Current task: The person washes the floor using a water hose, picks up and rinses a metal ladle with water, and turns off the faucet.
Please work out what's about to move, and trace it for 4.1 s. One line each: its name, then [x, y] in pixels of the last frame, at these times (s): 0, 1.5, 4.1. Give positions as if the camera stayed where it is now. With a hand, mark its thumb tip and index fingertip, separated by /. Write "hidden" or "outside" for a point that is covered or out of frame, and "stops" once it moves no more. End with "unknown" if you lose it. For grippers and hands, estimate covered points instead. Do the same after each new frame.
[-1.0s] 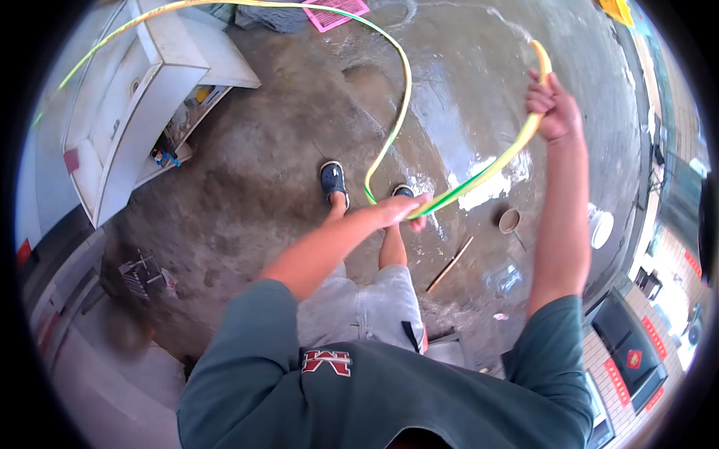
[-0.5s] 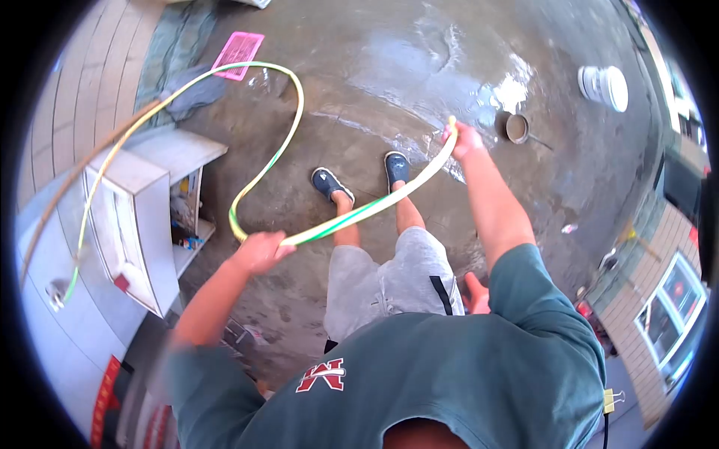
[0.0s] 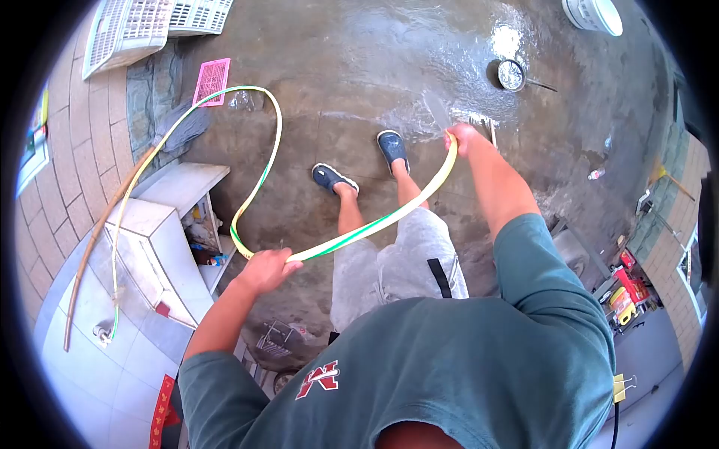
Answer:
yellow and green water hose: [236, 230] [222, 251] [124, 230]
left hand: [301, 267]/[285, 264] [269, 281]/[259, 277] [105, 353]/[101, 349]
right hand: [448, 128]/[444, 131] [394, 86]/[394, 96] [129, 252]/[132, 241]

